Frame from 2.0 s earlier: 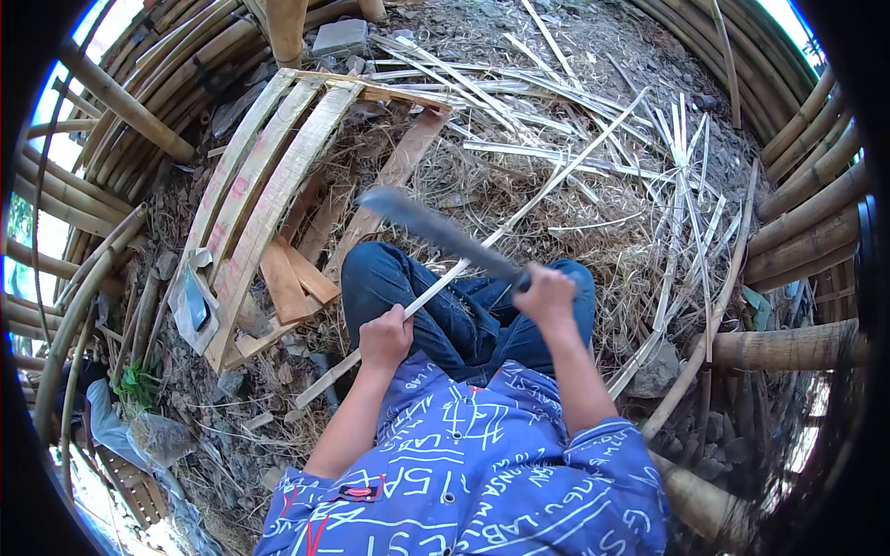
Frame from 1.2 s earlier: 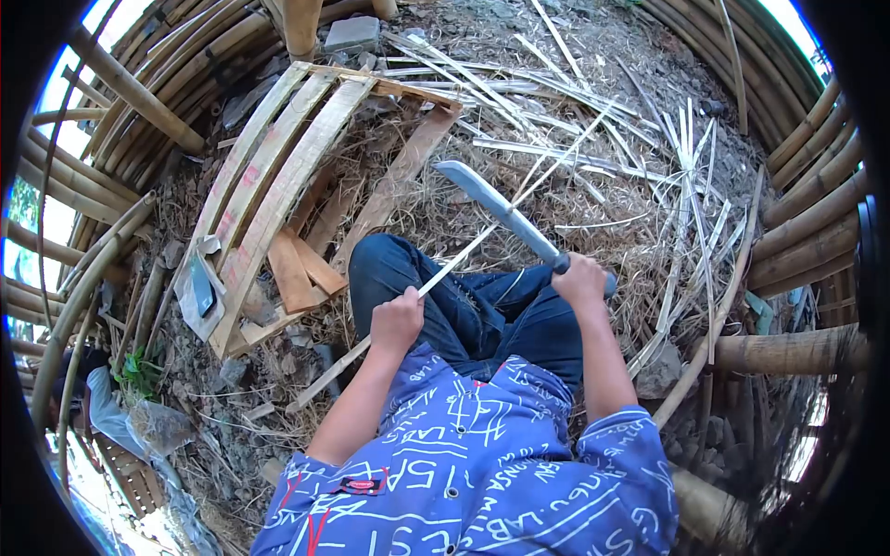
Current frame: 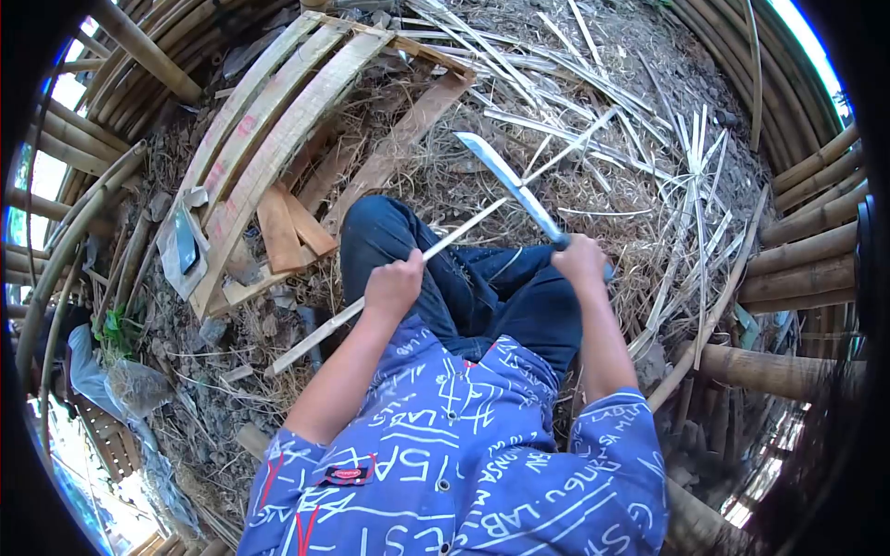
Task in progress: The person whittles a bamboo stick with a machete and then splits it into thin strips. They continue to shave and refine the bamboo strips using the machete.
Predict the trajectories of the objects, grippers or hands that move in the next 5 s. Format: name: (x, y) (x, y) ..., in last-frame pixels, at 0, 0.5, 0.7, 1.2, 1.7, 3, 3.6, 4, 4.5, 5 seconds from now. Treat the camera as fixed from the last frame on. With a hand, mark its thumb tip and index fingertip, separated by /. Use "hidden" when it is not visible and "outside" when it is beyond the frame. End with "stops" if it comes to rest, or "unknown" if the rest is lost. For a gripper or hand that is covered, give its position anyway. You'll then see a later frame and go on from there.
machete with dark handle: (526, 197) (471, 233) (536, 189) (546, 193) (590, 175) (650, 164) (628, 175) (630, 183) (626, 191) (588, 191)
long thin bamboo stick: (453, 236) (474, 222) (468, 233) (469, 234) (480, 229) (465, 258) (438, 288) (440, 291) (437, 289) (418, 293)
left hand: (420, 260)/(411, 263) (418, 262)/(408, 264) (422, 260)/(412, 262) (419, 261)/(410, 264) (416, 269)/(406, 270) (333, 319)/(326, 322) (321, 345)/(313, 347) (329, 341)/(315, 343) (333, 339)/(320, 344) (300, 348)/(292, 356)
right hand: (557, 252)/(563, 245) (534, 265)/(542, 258) (562, 238)/(568, 232) (575, 243)/(584, 241) (617, 229)/(625, 225) (681, 220)/(686, 217) (656, 225)/(666, 222) (659, 236)/(664, 233) (654, 242)/(659, 239) (632, 242)/(634, 235)

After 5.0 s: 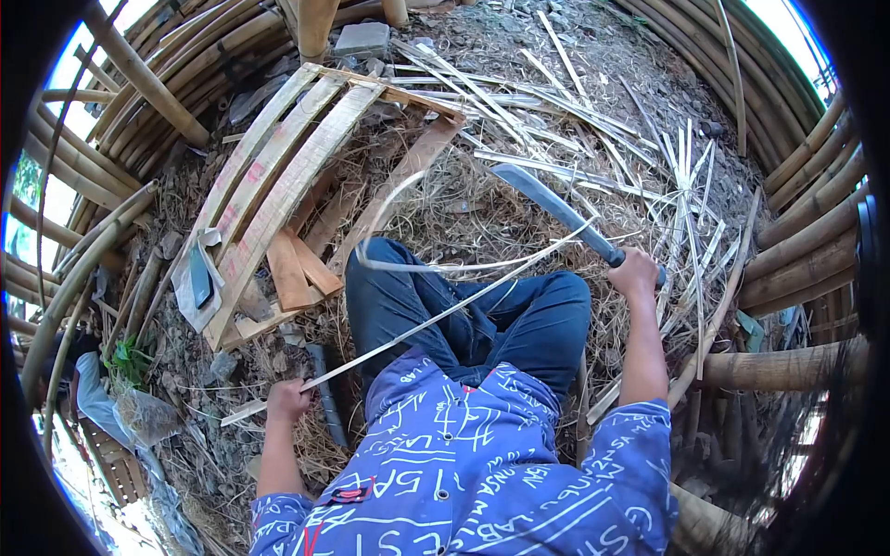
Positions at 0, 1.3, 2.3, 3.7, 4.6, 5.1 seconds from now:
machete with dark handle: (573, 220) (587, 205) (562, 225) (526, 266) (523, 270) (526, 274)
long thin bamboo stick: (420, 328) (419, 302) (412, 303) (393, 316) stops
left hand: (309, 381)/(302, 388) (317, 382)/(311, 388) (315, 384)/(310, 390) (306, 349)/(290, 351) (190, 258)/(184, 265) (200, 262)/(189, 265)
right hand: (619, 263)/(621, 256) (620, 266)/(625, 260) (576, 285)/(582, 283) (550, 310)/(555, 307) stops

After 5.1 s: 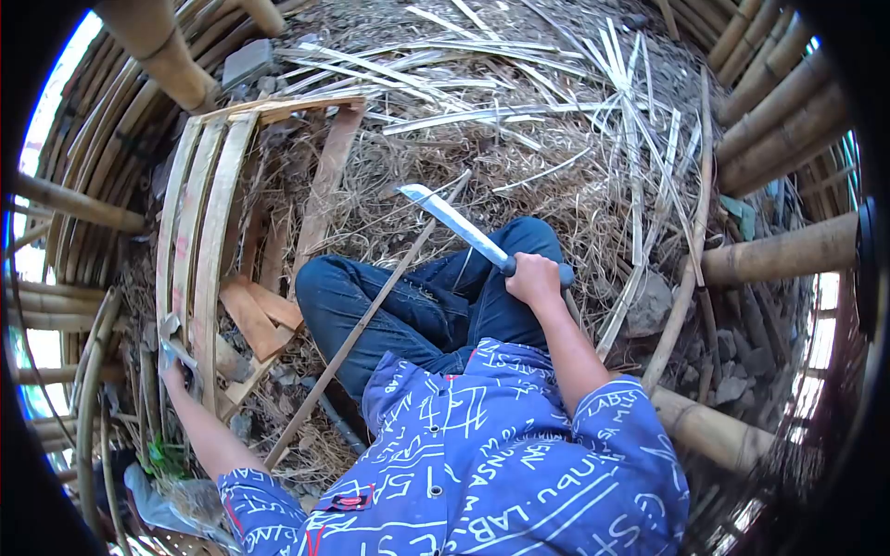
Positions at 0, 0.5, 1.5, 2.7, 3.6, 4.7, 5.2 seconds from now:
left hand: (177, 345)/(171, 351) (174, 339)/(163, 348) (183, 354)/(179, 372) (178, 359)/(174, 368) (178, 356)/(178, 366) (178, 355)/(177, 363) (169, 354)/(152, 381)

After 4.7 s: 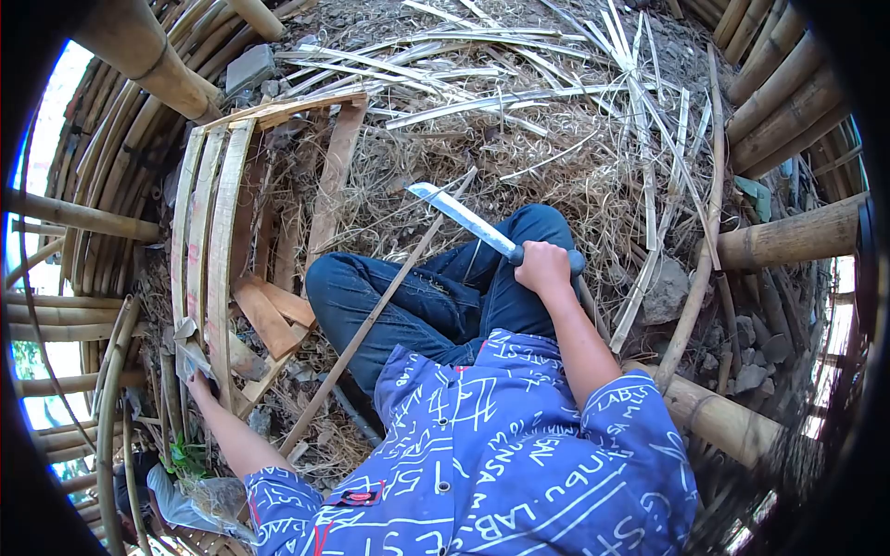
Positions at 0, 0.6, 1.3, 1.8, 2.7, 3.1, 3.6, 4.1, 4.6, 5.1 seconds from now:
machete with dark handle: (487, 234) (485, 227) (495, 193) (481, 162) (504, 136) (507, 155) (505, 132) (501, 139) (591, 153) (605, 143)
long thin bamboo stick: (373, 317) (373, 317) (388, 328) (390, 314) (351, 230) (265, 180) (377, 167) (433, 195) (481, 217) (423, 178)
left hand: (196, 357)/(196, 365) (185, 356)/(170, 382) (367, 364)/(356, 367) (359, 372)/(353, 381) (334, 327)/(342, 342) (268, 274)/(294, 291) (336, 292)/(353, 317) (412, 308)/(389, 293) (387, 365)/(374, 342) (353, 366)/(353, 372)
right hand: (524, 261)/(528, 254) (525, 259)/(528, 252) (533, 227)/(537, 222) (540, 199)/(545, 189) (525, 217)/(532, 219) (506, 246)/(511, 243) (501, 261)/(508, 259) (417, 215)/(436, 224) (526, 157)/(538, 159) (543, 171)/(556, 172)

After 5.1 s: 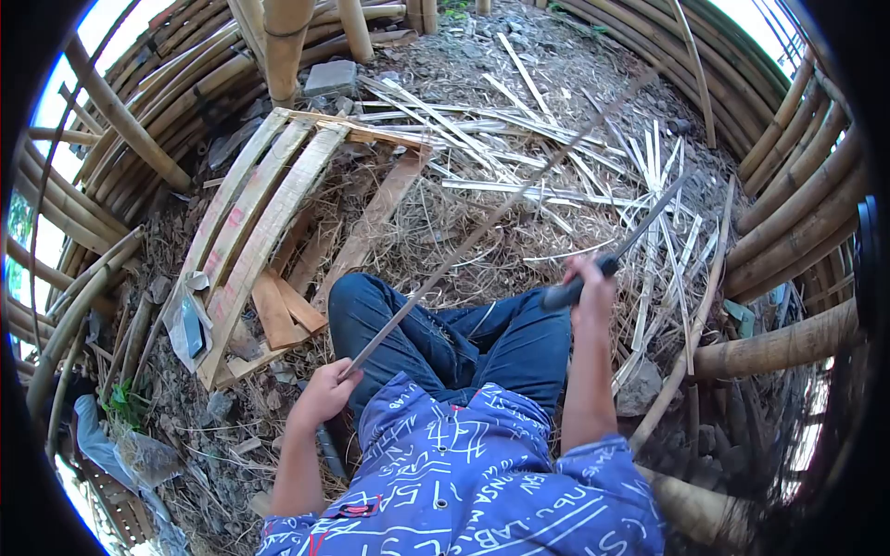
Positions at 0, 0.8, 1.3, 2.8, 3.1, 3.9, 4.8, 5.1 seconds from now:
machete with dark handle: (626, 246) (422, 301) (495, 251) (514, 255) (439, 298) (422, 306) (590, 214) (447, 267)
long thin bamboo stick: (476, 236) (482, 277) (470, 290) (481, 320) (470, 278) (475, 263) (432, 281) (451, 273)
left hand: (363, 374)/(359, 381) (420, 357)/(412, 356) (401, 380)/(391, 382) (400, 412)/(392, 414) (413, 382)/(407, 385) (402, 366)/(394, 366) (358, 388)/(348, 388) (389, 376)/(377, 377)
right hand: (574, 257)/(584, 260) (470, 348)/(474, 343) (520, 313)/(524, 309) (539, 310)/(541, 308) (493, 360)/(494, 353) (514, 331)/(516, 320) (593, 285)/(598, 288) (505, 339)/(506, 328)

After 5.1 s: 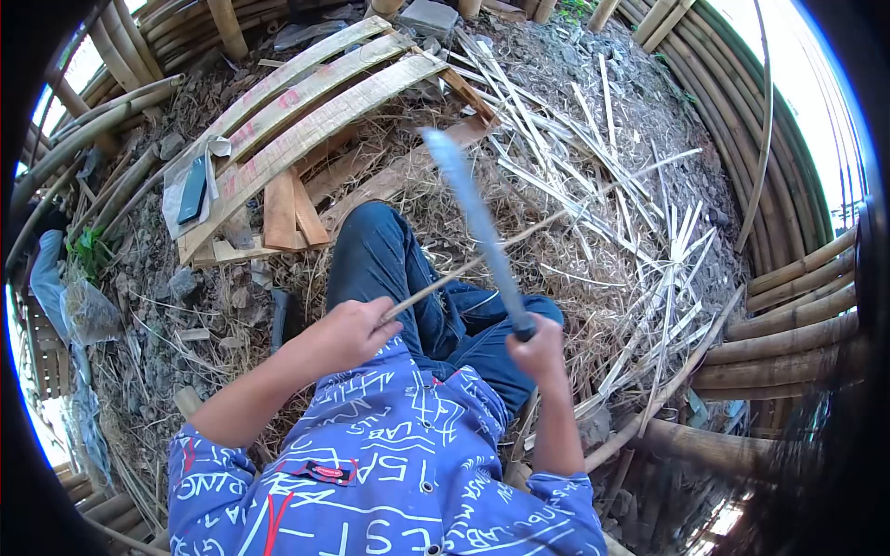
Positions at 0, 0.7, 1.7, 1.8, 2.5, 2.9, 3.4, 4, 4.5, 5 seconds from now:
machete with dark handle: (487, 239) (408, 267) (437, 254) (429, 254) (417, 264) (423, 252) (438, 255) (463, 253) (423, 236) (445, 229)
long thin bamboo stick: (503, 246) (515, 252) (501, 221) (500, 211) (530, 184) (527, 204) (528, 221) (515, 245) stops
left hand: (397, 322)/(382, 318) (421, 316)/(418, 310) (401, 309)/(393, 311) (399, 308)/(393, 314) (399, 338)/(397, 321) (414, 345)/(407, 323) (419, 336)/(408, 317) (402, 341)/(388, 327) (409, 331)/(400, 316) (420, 330)/(409, 318)
right hand: (512, 331)/(516, 321) (486, 328)/(493, 316) (502, 321)/(511, 314) (495, 322)/(502, 313) (473, 335)/(477, 328) (471, 341)/(477, 332) (474, 330)/(490, 331) (511, 325)/(526, 319) (474, 323)/(484, 319) (489, 312)/(499, 308)

